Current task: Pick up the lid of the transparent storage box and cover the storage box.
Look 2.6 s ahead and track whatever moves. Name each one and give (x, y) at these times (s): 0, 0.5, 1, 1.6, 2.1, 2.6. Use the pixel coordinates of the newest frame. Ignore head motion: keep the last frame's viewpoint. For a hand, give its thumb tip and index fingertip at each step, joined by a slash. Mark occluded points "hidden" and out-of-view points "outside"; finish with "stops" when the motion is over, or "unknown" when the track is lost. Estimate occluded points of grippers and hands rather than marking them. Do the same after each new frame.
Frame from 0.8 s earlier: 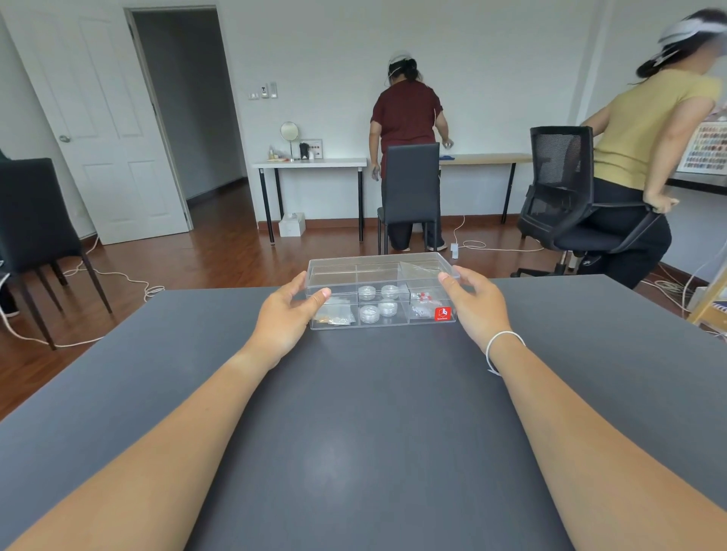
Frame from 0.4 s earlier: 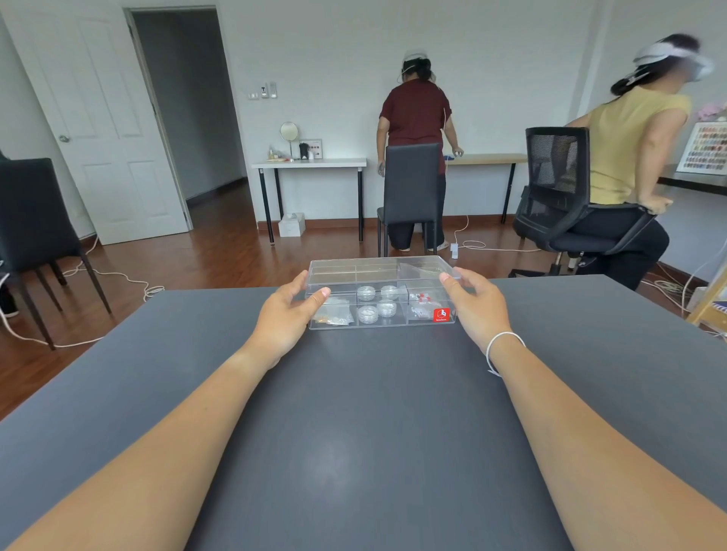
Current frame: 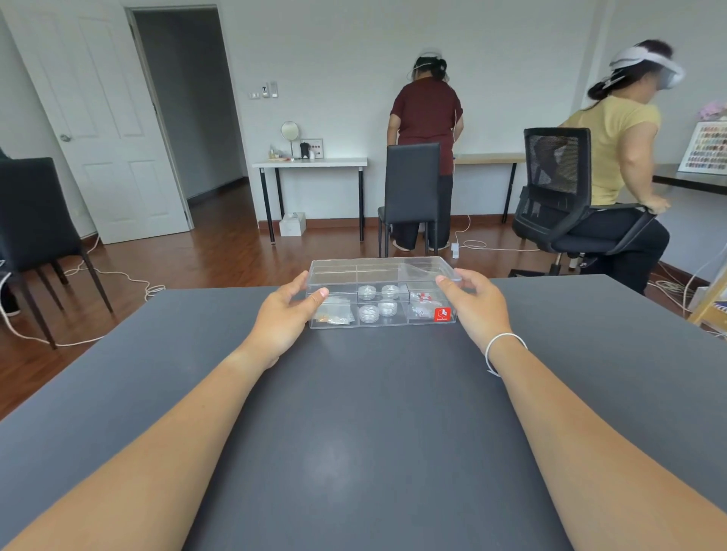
left hand: (326, 290)/(312, 270) (330, 304)/(320, 273) (328, 302)/(317, 277) (326, 303)/(311, 279) (325, 302)/(305, 277) (321, 318)/(291, 282)
right hand: (440, 273)/(451, 267) (440, 275)/(453, 271) (437, 277)/(451, 275) (435, 283)/(448, 279) (435, 284)/(449, 276) (437, 302)/(459, 277)

